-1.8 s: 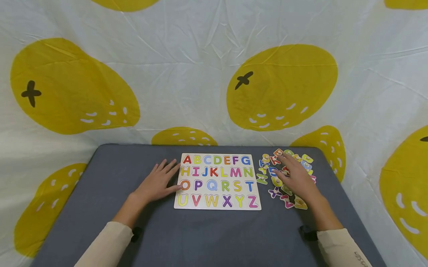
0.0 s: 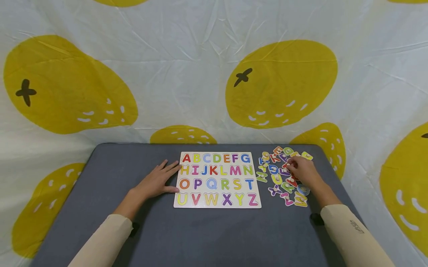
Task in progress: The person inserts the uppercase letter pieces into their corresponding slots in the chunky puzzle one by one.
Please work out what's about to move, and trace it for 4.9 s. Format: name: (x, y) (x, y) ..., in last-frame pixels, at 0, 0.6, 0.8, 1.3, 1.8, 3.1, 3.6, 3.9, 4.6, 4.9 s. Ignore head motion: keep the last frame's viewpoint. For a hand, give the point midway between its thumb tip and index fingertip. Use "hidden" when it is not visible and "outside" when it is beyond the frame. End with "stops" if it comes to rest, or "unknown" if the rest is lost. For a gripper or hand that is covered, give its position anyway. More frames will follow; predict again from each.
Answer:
red letter A piece: (286, 165) (284, 161) (276, 159) (252, 158) (227, 157) (186, 158) stops
right hand: (292, 167) (290, 162) (282, 161) (258, 159) (232, 158) (191, 157) (189, 157) (189, 157) (204, 152) (216, 151)

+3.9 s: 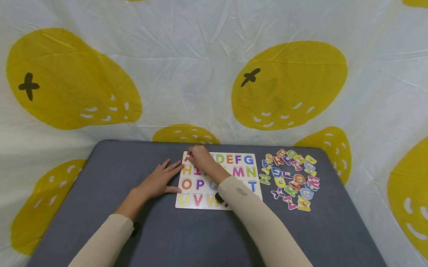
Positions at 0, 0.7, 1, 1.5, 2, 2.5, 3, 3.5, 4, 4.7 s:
yellow letter B piece: (311, 159) (311, 159) (311, 159) (311, 159) (311, 159) (310, 159) (310, 159) (310, 159) (301, 154) (267, 154)
right hand: (192, 157) (207, 152) (219, 151) (246, 154) (283, 154) (311, 155) (319, 160) (318, 161) (308, 156) (273, 154)

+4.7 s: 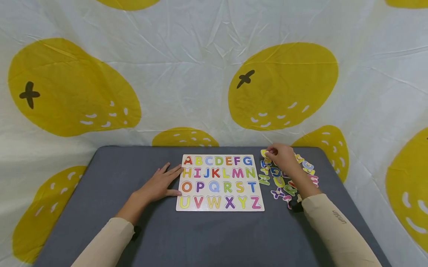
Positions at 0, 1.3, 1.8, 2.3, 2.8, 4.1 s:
yellow letter B piece: (265, 154) (201, 159) stops
right hand: (271, 154) (207, 158) (201, 159) (200, 160) (204, 157) (281, 160)

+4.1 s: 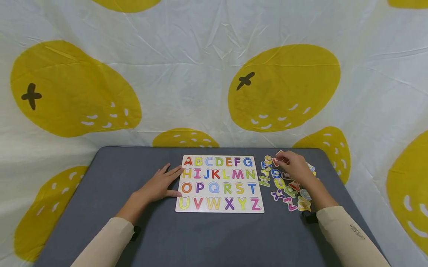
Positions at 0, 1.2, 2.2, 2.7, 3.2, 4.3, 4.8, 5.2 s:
light blue letter C piece: (310, 167) (308, 167) (287, 161) (265, 161) (236, 161) (208, 162) stops
right hand: (281, 161) (314, 167) (293, 162) (270, 162) (240, 162) (212, 162) stops

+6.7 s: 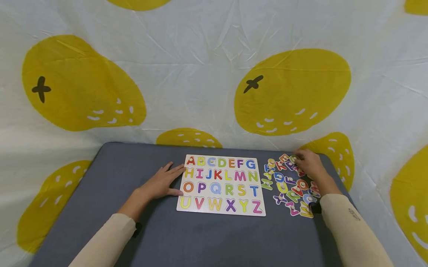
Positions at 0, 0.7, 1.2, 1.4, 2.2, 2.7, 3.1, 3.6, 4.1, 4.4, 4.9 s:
green letter D piece: (294, 159) (293, 157) (277, 160) (268, 161) (231, 162) (222, 162) stops
right hand: (299, 158) (299, 157) (283, 160) (274, 161) (235, 163) (226, 164) (225, 163) (229, 160) (244, 161) (259, 165) (286, 158)

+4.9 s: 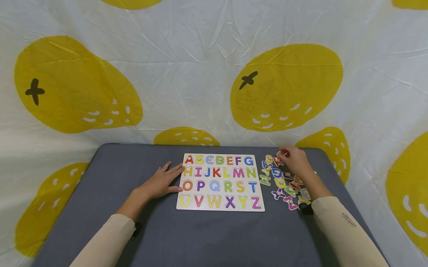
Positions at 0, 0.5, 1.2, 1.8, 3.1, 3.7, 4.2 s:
orange letter E piece: (281, 153) (281, 154) (277, 153) (250, 156) (230, 160) stops
right hand: (283, 154) (287, 154) (282, 153) (253, 157) (233, 160) (254, 161) (278, 165)

